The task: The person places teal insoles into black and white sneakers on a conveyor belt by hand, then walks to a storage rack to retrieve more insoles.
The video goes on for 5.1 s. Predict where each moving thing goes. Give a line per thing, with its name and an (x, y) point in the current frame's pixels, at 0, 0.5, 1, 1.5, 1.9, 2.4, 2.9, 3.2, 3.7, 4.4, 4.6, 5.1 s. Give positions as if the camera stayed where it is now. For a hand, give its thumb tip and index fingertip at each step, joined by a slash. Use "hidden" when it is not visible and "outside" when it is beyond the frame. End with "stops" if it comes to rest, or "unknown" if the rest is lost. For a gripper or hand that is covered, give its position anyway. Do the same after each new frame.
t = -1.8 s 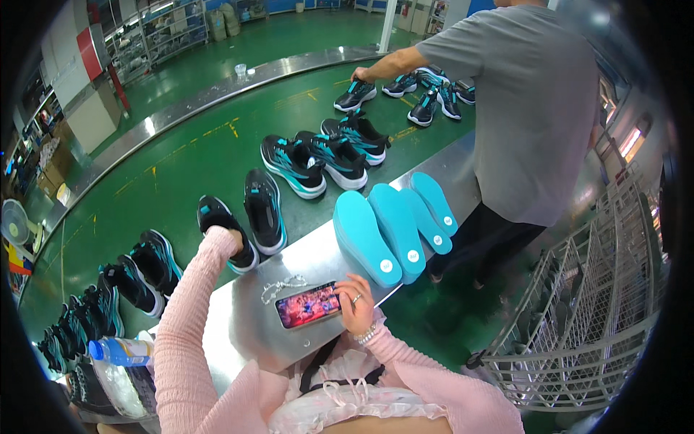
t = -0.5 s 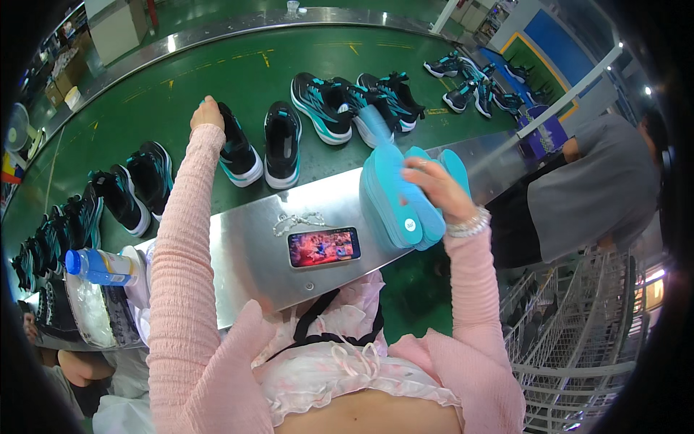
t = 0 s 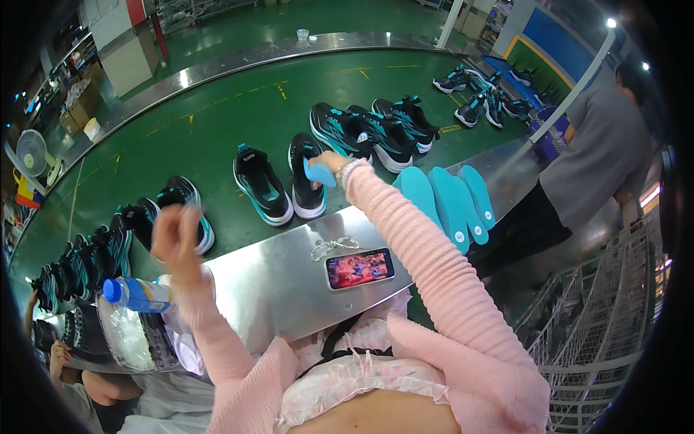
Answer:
black and teal sneaker: (307, 176) (291, 179) (291, 171) (293, 170) (298, 164) (297, 174) (286, 184) (291, 185) (300, 180) stops
black and teal sneaker: (339, 132) (339, 132) (339, 132) (339, 132) (339, 132) (339, 132) (339, 132) (339, 132) (339, 132) (318, 142) (318, 141) (277, 156)
black and teal sneaker: (380, 138) (380, 138) (380, 138) (380, 138) (380, 138) (380, 138) (380, 138) (380, 138) (361, 142) (359, 142) (355, 143) (317, 164)
left hand: (183, 218)/(181, 220) (118, 368)/(110, 362) (227, 248)/(229, 238) (295, 148)/(291, 141) (284, 137)/(279, 136) (289, 190)/(282, 178) (267, 204)/(266, 200) (278, 175)/(277, 171) (353, 156)/(356, 137) (376, 172)/(360, 153) (372, 159)/(344, 160) (318, 185)/(317, 159)
right hand: (302, 164)/(304, 170) (290, 178)/(292, 178) (283, 180)/(286, 177) (279, 176)/(282, 175) (291, 186)/(290, 183) (410, 260)/(399, 259) (456, 234)/(455, 227) (419, 227)/(424, 207) (416, 226)/(421, 208) (416, 225)/(421, 208) (417, 224)/(422, 207) (423, 222)/(425, 206)

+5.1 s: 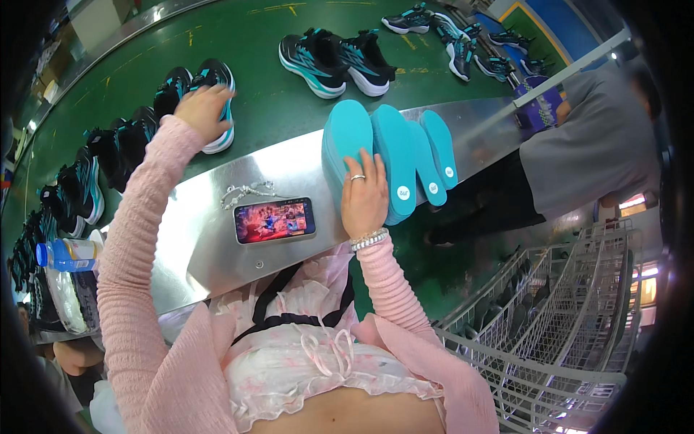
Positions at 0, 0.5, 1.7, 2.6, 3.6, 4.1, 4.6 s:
black and teal sneaker: (172, 100) (144, 117) stops
black and teal sneaker: (215, 104) (178, 104) stops
black and teal sneaker: (312, 64) (299, 61) (241, 103) (233, 101) (224, 114) (190, 105) (190, 105)
black and teal sneaker: (363, 62) (363, 62) (363, 62) (329, 55) (267, 101) (265, 106) (254, 107)
teal insole: hidden hidden (390, 149) (390, 149) (390, 149) (390, 152) (261, 95)
left hand: (225, 128)/(228, 99) (323, 92)/(328, 71) (245, 80)/(239, 64) (240, 98)/(243, 91) (223, 131)/(225, 124) (254, 90)/(254, 57) (249, 71)/(235, 75)
right hand: (349, 177)/(353, 158) (348, 173)/(368, 148) (251, 104)/(254, 104) (317, 68)/(324, 59) (384, 168)/(407, 146) (395, 156)/(422, 136) (263, 102)/(266, 107)

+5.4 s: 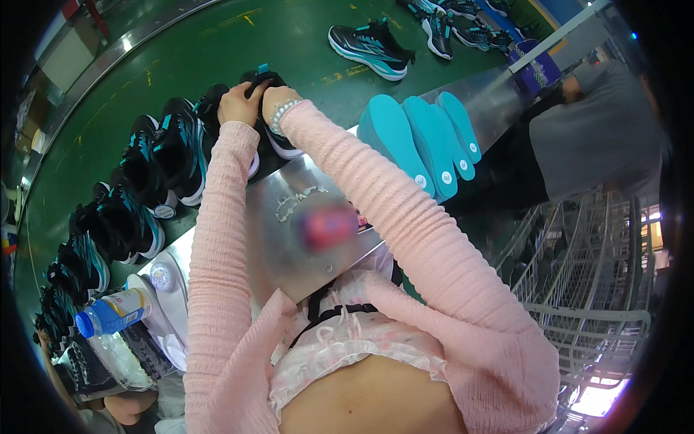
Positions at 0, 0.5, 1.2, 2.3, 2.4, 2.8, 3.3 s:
black and teal sneaker: (273, 113) (266, 109) (270, 124) (231, 120) stops
black and teal sneaker: (371, 50) (371, 50) (366, 60) (290, 105) (288, 108) (284, 111) (277, 109)
teal insole: (397, 143) (397, 143) (397, 143) (387, 145) (390, 143) (313, 108) hidden
left hand: (266, 82)/(251, 89) (259, 84)/(244, 90) (259, 142)/(254, 136) (278, 77)/(265, 72) (276, 83)/(262, 74) (267, 95)/(256, 78) (267, 99)/(261, 85)
right hand: (266, 106)/(270, 105) (258, 122)/(260, 118) (382, 74)/(382, 62) (393, 176)/(404, 140) (398, 165)/(405, 135) (333, 121)/(337, 120) (266, 106)/(271, 107)

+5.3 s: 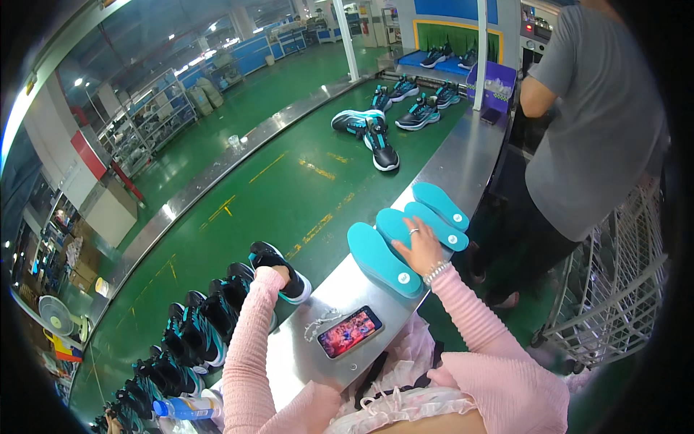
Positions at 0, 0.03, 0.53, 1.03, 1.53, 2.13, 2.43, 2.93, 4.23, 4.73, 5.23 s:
black and teal sneaker: (280, 272) (283, 271) (257, 275) (257, 275) (257, 275) (257, 275) (257, 275) (257, 275) (257, 275) hidden hidden
black and teal sneaker: hidden hidden (340, 199) (312, 227) (298, 260) (294, 262) (291, 264) (287, 268) (273, 278) (283, 277) (275, 284)
teal insole: (403, 237) (403, 237) (403, 237) (403, 237) (406, 246) (384, 223) (315, 251) hidden hidden hidden hidden
left hand: (277, 286)/(276, 285) (281, 283)/(279, 282) (354, 219)/(350, 197) (338, 231)/(327, 229) (284, 246)/(269, 227) (276, 244)/(269, 244) (269, 243)/(265, 252) (271, 248)/(267, 254) (266, 258)/(256, 257) (290, 283)/(287, 277) (272, 286)/(274, 281)
right hand: (400, 246)/(407, 228) (402, 248)/(408, 228) (403, 255)/(408, 235) (400, 251)/(406, 235) (408, 255)/(419, 224) (391, 240)/(396, 233) (307, 253)/(312, 260) (286, 264)/(291, 260) (284, 279)/(282, 277) (398, 333)/(390, 333) (409, 316)/(400, 318)

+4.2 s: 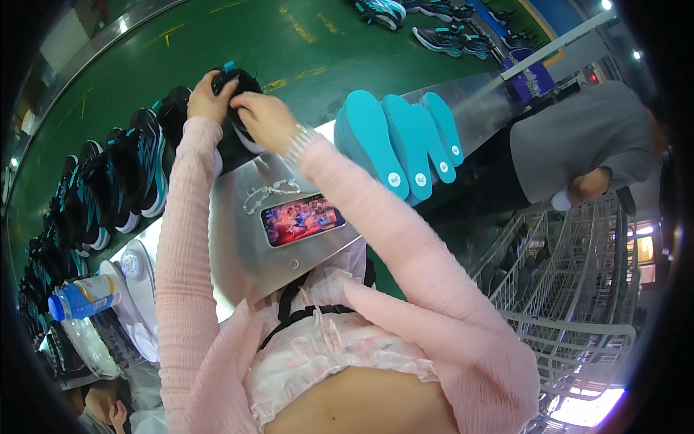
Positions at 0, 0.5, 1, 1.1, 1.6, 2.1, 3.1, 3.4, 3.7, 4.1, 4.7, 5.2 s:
black and teal sneaker: (241, 106) (244, 111) (234, 115) (230, 119) (213, 116) (208, 115) (177, 120) stops
black and teal sneaker: hidden hidden hidden hidden (382, 52) (347, 51) (262, 95) (262, 95) (254, 97) (240, 88) (231, 103) (236, 102)
teal insole: (373, 143) (373, 143) (373, 143) (373, 143) (373, 143) (373, 143) (369, 142) (349, 96) (286, 90) hidden hidden hidden
left hand: (236, 78)/(222, 74) (247, 122)/(245, 114) (225, 119)/(228, 113) (215, 117)/(215, 114) (188, 89)/(193, 90) (190, 97)/(197, 101) (82, 347)/(72, 347) (138, 200)/(138, 185) (250, 75)/(234, 66) (230, 73)/(224, 78) (222, 90)/(216, 86) (221, 88)/(219, 79)
right hand: (252, 113)/(247, 110) (363, 234)/(352, 231) (386, 221)/(375, 219) (390, 222)/(377, 220) (452, 113)/(436, 113) (365, 64)/(372, 57) (367, 164)/(381, 130) (367, 135)/(369, 114) (307, 99)/(311, 98) (239, 119)/(242, 110) (230, 101)/(234, 103) (224, 108)/(227, 104)

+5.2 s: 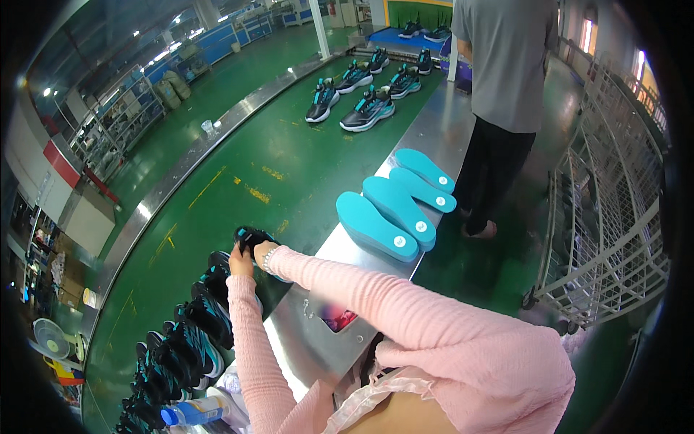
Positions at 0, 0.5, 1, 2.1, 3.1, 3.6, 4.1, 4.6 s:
black and teal sneaker: (260, 252) (263, 259) (259, 263) (252, 270) (244, 276) stops
black and teal sneaker: (369, 111) (369, 111) (369, 111) (369, 111) (369, 111) (369, 111) (303, 175) (265, 254)
left hand: (244, 247)/(240, 241) (262, 256)/(261, 256) (261, 273)/(259, 270) (260, 282)/(259, 280) (287, 277)/(274, 265) (327, 197)/(315, 180) (333, 180)/(320, 167) (288, 263)/(279, 258)
right hand: (255, 260)/(256, 255) (369, 266)/(361, 267) (373, 268)/(367, 274) (377, 258)/(368, 274) (400, 205)/(405, 182) (397, 217)/(400, 192) unknown

